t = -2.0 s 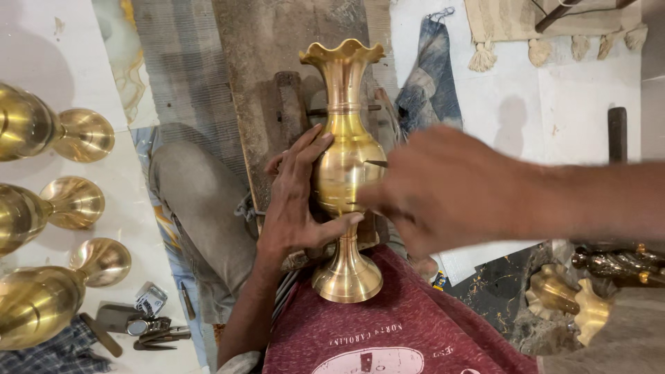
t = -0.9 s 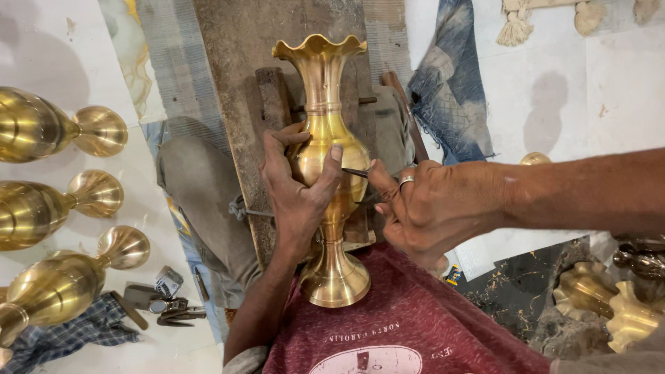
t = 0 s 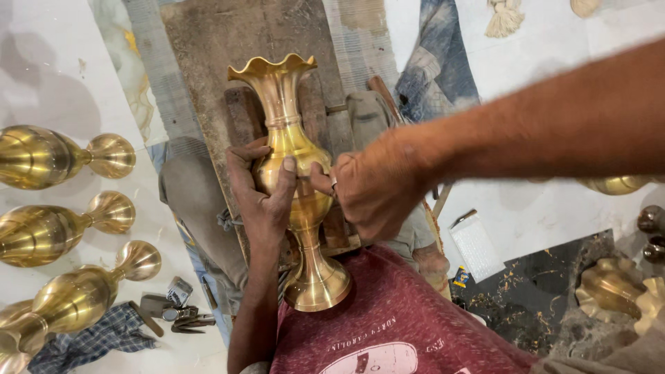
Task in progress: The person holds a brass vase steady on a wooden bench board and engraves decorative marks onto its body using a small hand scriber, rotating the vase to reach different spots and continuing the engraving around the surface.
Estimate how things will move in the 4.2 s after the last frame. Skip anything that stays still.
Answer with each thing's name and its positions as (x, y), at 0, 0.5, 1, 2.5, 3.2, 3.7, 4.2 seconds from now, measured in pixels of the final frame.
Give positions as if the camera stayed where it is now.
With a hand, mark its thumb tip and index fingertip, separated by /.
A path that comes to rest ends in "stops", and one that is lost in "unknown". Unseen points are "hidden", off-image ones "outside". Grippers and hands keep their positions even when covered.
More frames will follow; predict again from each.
dark metal two-pronged divider scriber: (308, 179) (307, 177) (304, 176) (368, 104) (379, 139) stops
left hand: (288, 159)/(264, 151) (286, 161)/(263, 153) (284, 158)/(263, 150) (270, 164)/(248, 145) (337, 211)/(269, 166) (335, 211)/(256, 166) (335, 219)/(254, 159)
right hand: (369, 175)/(349, 161) (369, 167)/(361, 152) (369, 166)/(374, 156) (377, 124)/(354, 113) (351, 135)/(363, 111) stops

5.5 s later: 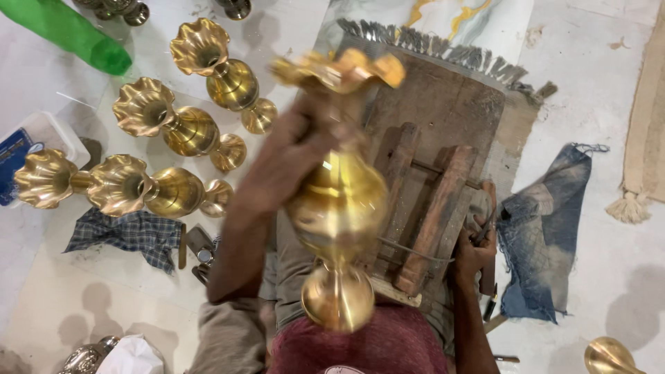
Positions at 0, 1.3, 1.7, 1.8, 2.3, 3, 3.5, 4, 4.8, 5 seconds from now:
brass vase with fluted rim: (338, 203) (296, 51) (296, 58) stops
brass vase with fluted rim: (613, 358) (613, 358) (613, 358) (613, 358) outside outside (454, 232) (426, 211) (424, 224) (431, 218)
dark metal two-pronged divider scriber: (482, 226) (516, 254) outside outside outside outside (606, 157) (506, 272) (494, 290) (504, 287)
left hand: (340, 127)/(340, 123) (316, 36)/(274, 23) (345, 147)/(326, 137) (346, 150)/(329, 140) (352, 149)/(337, 138) (544, 361)/(570, 249) (431, 303)/(419, 252) (416, 280)/(389, 235) (423, 268)/(380, 197) (442, 246)/(421, 181)
right hand: (462, 212)/(477, 202) (498, 236)/(521, 237) (595, 356)/(629, 371) outside outside outside (542, 140)/(585, 150) (482, 273)/(493, 267) (459, 285)/(509, 248) (473, 281)/(517, 247)

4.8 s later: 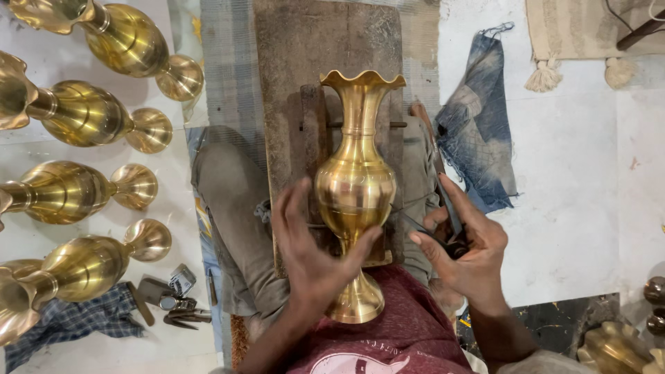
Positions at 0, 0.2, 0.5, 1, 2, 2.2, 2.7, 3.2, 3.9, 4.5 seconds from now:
brass vase with fluted rim: (355, 192) (361, 182) (364, 162) (362, 165) (371, 175) (374, 174) (372, 174) (368, 163) (367, 158) (372, 170)
dark metal two-pronged divider scriber: (445, 226) (452, 222) (452, 217) (445, 180) (396, 162) (422, 192) (419, 193) (435, 146) (434, 140) (412, 179)
left hand: (373, 233)/(297, 184) (383, 203)/(335, 145) (390, 173)/(344, 130) (385, 170)/(341, 127) (391, 211)/(346, 136) (389, 218)/(346, 139) (390, 213)/(345, 139) (389, 170)/(341, 133) (388, 166)/(339, 131) (394, 216)/(346, 135)
right hand: (412, 234)/(445, 178) (423, 227)/(451, 177) (421, 221)/(456, 172) (418, 191)/(442, 140) (436, 176)/(417, 173) (410, 217)/(439, 210) (421, 204)/(432, 204) (433, 162)/(400, 121) (429, 163)/(403, 117) (438, 176)/(409, 191)

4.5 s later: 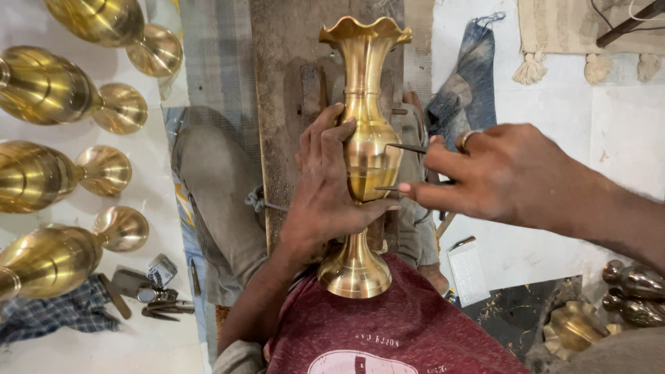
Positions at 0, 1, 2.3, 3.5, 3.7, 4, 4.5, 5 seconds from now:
dark metal two-pronged divider scriber: (416, 168) (422, 175) (437, 133) (424, 138) (415, 146) (415, 144) (442, 142) (418, 151)
left hand: (394, 206)/(350, 120) (387, 213)/(347, 122) (395, 151)/(340, 108) (403, 163)/(341, 115) (407, 180)/(350, 123) (399, 180)/(350, 122) (401, 179)/(356, 129) (402, 179)/(356, 132)
right hand: (442, 166)/(413, 181) (425, 184)/(461, 176) (447, 151)/(393, 115) (457, 153)/(407, 130) (468, 152)/(434, 146) (469, 143)/(420, 131) (451, 156)/(448, 159) (459, 154)/(429, 126)

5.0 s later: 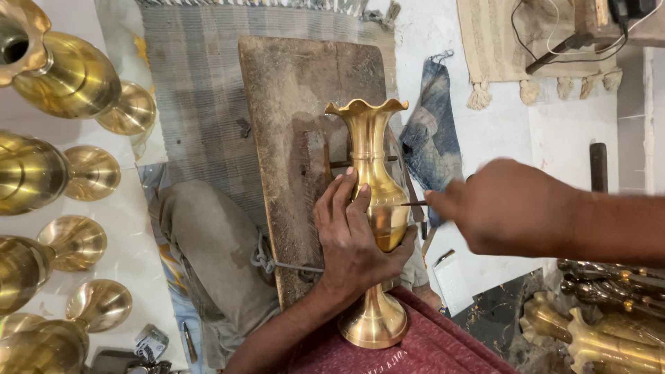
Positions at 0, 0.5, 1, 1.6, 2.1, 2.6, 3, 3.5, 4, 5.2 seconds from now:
dark metal two-pronged divider scriber: (421, 203) (420, 203) (424, 206) (403, 227) (381, 216) (407, 221) (413, 232) (428, 231) (422, 231) (414, 221)
left hand: (408, 227)/(363, 190) (408, 227)/(364, 191) (410, 225)/(365, 186) (405, 246)/(353, 181) (400, 246)/(355, 183) (412, 253)/(358, 182) (407, 252)/(356, 184) (407, 251)/(354, 186) (404, 252)/(352, 187) (396, 250)/(350, 187)
right hand: (457, 203)/(428, 180) (467, 208)/(434, 182) (463, 208)/(435, 204) (416, 241)/(391, 215) (399, 235)/(408, 241) (431, 249)/(424, 238) (424, 253)/(397, 223) (452, 248)/(427, 225) (451, 268)/(400, 245) (446, 237)/(454, 227)

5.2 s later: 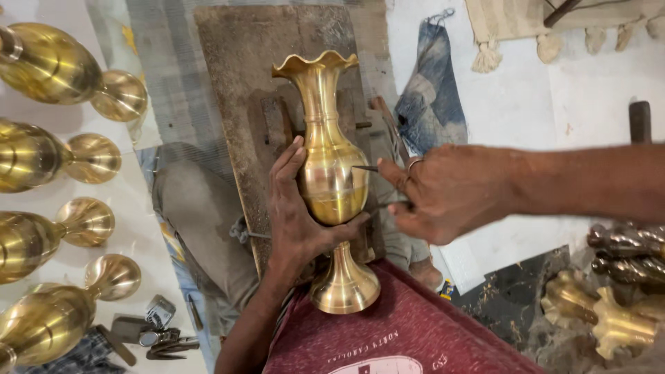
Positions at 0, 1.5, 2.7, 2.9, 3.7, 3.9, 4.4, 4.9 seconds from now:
dark metal two-pronged divider scriber: (379, 185) (365, 187) (339, 174) (345, 170) (382, 168) (463, 122) (406, 162) (404, 161)
left hand: (364, 217)/(304, 151) (339, 158)/(314, 155) (325, 164)/(305, 157) (328, 159)/(308, 153) (299, 167)/(293, 143) (285, 168)/(289, 151) (365, 198)/(321, 156) (362, 206)/(313, 163)
right hand: (413, 200)/(421, 190) (396, 207)/(417, 187) (386, 154)/(421, 138) (391, 157)/(430, 145) (405, 171)/(416, 172) (480, 113)/(479, 100) (403, 143)/(412, 130) (393, 147)/(405, 130)

